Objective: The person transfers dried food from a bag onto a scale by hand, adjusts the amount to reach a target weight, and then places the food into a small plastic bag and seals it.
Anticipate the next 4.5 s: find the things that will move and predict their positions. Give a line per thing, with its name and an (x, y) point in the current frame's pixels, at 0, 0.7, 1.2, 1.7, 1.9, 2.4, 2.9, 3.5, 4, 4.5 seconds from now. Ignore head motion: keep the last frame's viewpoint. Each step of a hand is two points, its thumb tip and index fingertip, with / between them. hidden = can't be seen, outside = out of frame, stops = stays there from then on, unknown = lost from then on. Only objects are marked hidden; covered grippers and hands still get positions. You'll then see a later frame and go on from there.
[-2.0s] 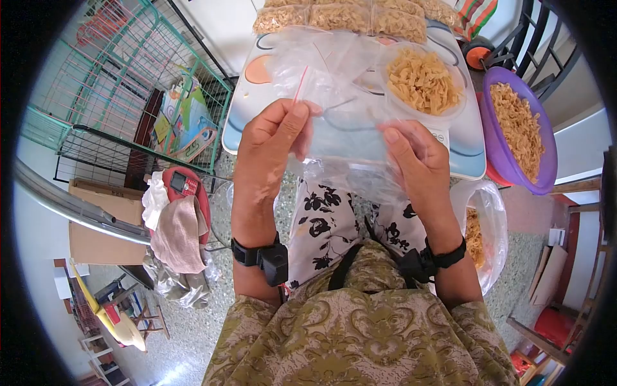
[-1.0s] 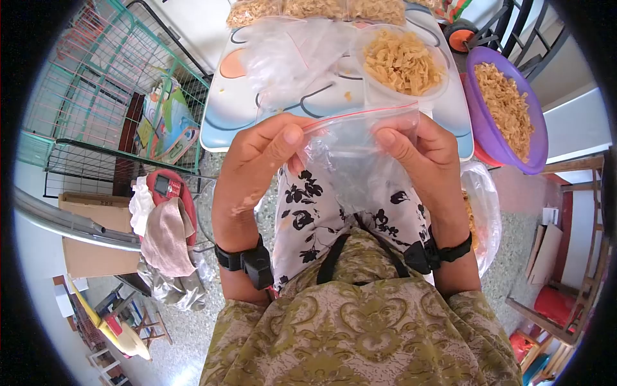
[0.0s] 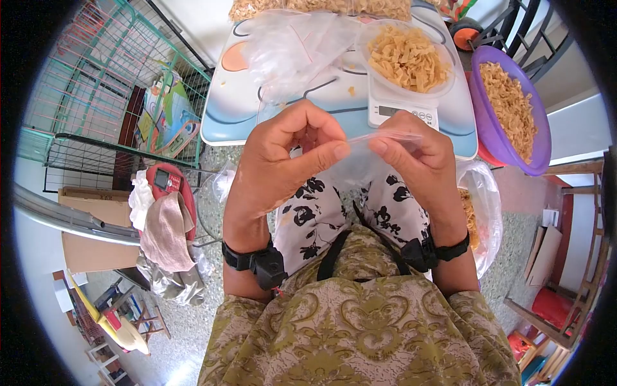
clear zip bag with red seal: (359, 162) (346, 168) (352, 153) (355, 142) (330, 152) (341, 157) (333, 173) (342, 146) (323, 134) (336, 160)
left hand: (343, 150)/(337, 137) (342, 142)/(340, 148) (333, 157)/(335, 141) (324, 122)/(317, 127) (324, 123)/(304, 131) (341, 140)/(324, 134) (345, 153)/(329, 141) (351, 146)/(340, 124) (301, 90)/(294, 95) (338, 113)/(329, 109)
right hand: (374, 148)/(376, 141) (368, 153)/(365, 146) (378, 131)/(378, 131) (395, 118)/(401, 95) (413, 109)/(426, 88) (388, 139)/(386, 119) (364, 150)/(363, 137) (363, 162)/(366, 154) (361, 173)/(355, 155) (334, 177)/(339, 130)

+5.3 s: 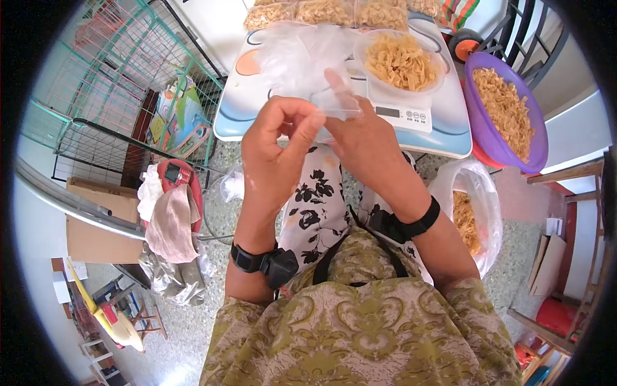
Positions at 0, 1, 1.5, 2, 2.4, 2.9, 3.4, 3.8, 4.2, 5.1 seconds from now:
clear zip bag with red seal: (330, 96) (319, 56) (336, 48) (340, 51) (338, 54) (333, 57) (332, 59) (321, 61) (314, 65) (316, 70)
handful of dried yellow strips: hidden hidden hidden hidden (411, 60) (433, 38) (417, 34) (341, 41) (320, 54) (322, 71)
left hand: (320, 118)/(314, 114) (300, 50)/(298, 58) (324, 37)/(321, 44) (329, 42)/(326, 48) (324, 46)/(323, 53) (315, 50)/(318, 55) (312, 52)/(317, 57) (302, 53)/(308, 58) (291, 54)/(301, 60) (299, 55)/(301, 56)
right hand: (337, 128)/(327, 109) (359, 119)/(347, 99) (426, 78)/(433, 51) (404, 69)/(406, 46) (407, 67)/(409, 50) (432, 45)/(433, 43) (430, 30)/(424, 31) (341, 45)/(341, 40) (326, 62)/(330, 57) (322, 72)/(321, 62)

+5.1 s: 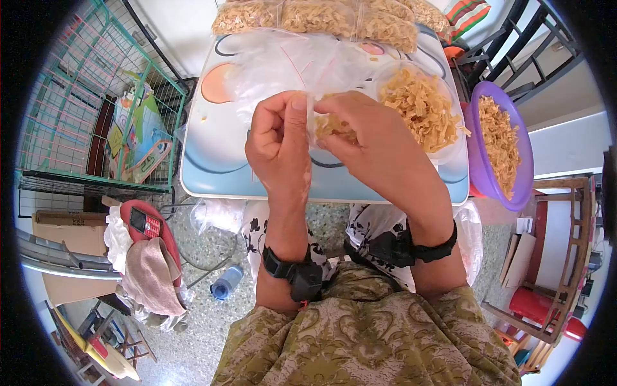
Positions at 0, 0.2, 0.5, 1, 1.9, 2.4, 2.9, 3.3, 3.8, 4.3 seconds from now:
clear zip bag with red seal: (323, 121) (322, 121) (320, 122) (323, 126) (328, 121) (329, 118) (323, 119) (309, 112) (323, 113) (327, 112)
handful of dried yellow strips: (333, 125) (335, 124) (339, 122) (331, 136) (331, 135) (329, 126) (315, 132) (305, 122) (319, 124) (323, 123)
left hand: (300, 97)/(300, 96) (299, 99)/(301, 96) (297, 97)/(300, 97) (305, 99)/(305, 97) (312, 98)/(312, 98) (307, 96)/(311, 95) (289, 97)/(295, 97) (264, 99)/(270, 99) (280, 99)/(284, 99) (287, 96)/(290, 95)
right hand: (333, 128)/(330, 109) (335, 124)/(332, 109) (336, 129)/(335, 108) (337, 131)/(329, 115) (348, 129)/(334, 120) (362, 93)/(352, 80) (346, 151)/(333, 132) (345, 149)/(333, 126) (447, 109)/(452, 86) (421, 108)/(422, 85)

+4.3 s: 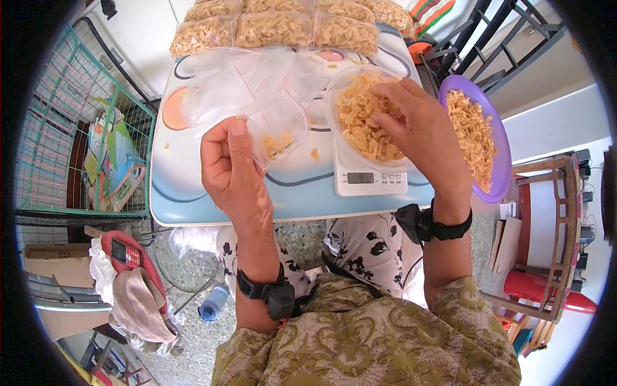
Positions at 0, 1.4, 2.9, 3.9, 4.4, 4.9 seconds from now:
clear zip bag with red seal: (279, 133) (289, 136) (262, 146) (267, 143) (283, 140) (281, 140)
handful of dried yellow strips: (386, 108) (426, 79) (266, 142) hidden hidden hidden
left hand: (236, 122)/(241, 119) (245, 125)/(252, 119) (238, 126)/(243, 124) (216, 132)/(222, 128) (236, 125)/(242, 123) (235, 125)/(241, 124)
right hand: (381, 115)/(381, 90) (435, 82)/(431, 68) (293, 145)/(285, 125) (363, 163)/(355, 139) (403, 144)/(413, 115) (417, 126)/(419, 113)

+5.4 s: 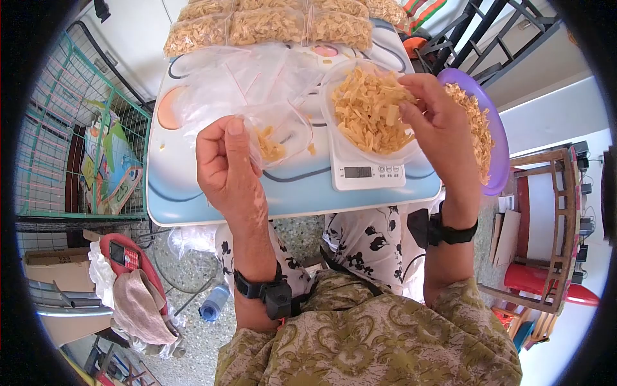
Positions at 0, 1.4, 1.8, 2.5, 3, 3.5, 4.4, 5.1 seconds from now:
clear zip bag with red seal: (278, 135) (277, 133) (275, 134) (278, 134) (280, 134) (263, 145) (258, 146) (263, 136)
handful of dried yellow strips: (397, 98) (397, 115) (417, 95) (424, 79) (344, 99) (267, 141) (257, 143) hidden
right hand: (407, 100)/(409, 83) (390, 126)/(393, 87) (411, 107)/(410, 84) (435, 89)/(430, 66) (353, 109)/(342, 75) (285, 144)/(269, 124) (279, 146)/(270, 124) (265, 169)/(266, 157)

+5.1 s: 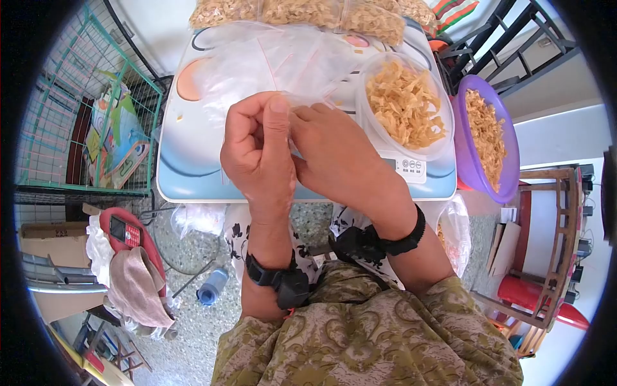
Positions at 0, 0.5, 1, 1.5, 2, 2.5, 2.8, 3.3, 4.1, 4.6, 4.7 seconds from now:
clear zip bag with red seal: (297, 114) (297, 116) (309, 119) (308, 117) (307, 117) (308, 117) (308, 117) (307, 117) (321, 116) stops
handful of dried yellow strips: hidden hidden hidden hidden hidden hidden (419, 116) (425, 99) (436, 88) (443, 88) (443, 88)
left hand: (274, 98)/(274, 99) (252, 92)/(258, 94) (263, 94)/(266, 93) (262, 92)/(267, 93) (260, 91)/(266, 91) (262, 90)/(266, 91) (262, 92)/(265, 92) (262, 92)/(265, 92) (274, 95)/(280, 93) (279, 93)/(284, 91) (279, 92)/(283, 91)
right hand: (293, 150)/(295, 137) (338, 147)/(326, 126) (436, 113)/(439, 89) (402, 116)/(404, 86) (439, 90)/(440, 84) (418, 114)/(425, 94) (411, 128)/(418, 93) (425, 106)/(430, 93) (446, 87)/(444, 75) (460, 86)/(454, 74) (460, 86)/(454, 74)

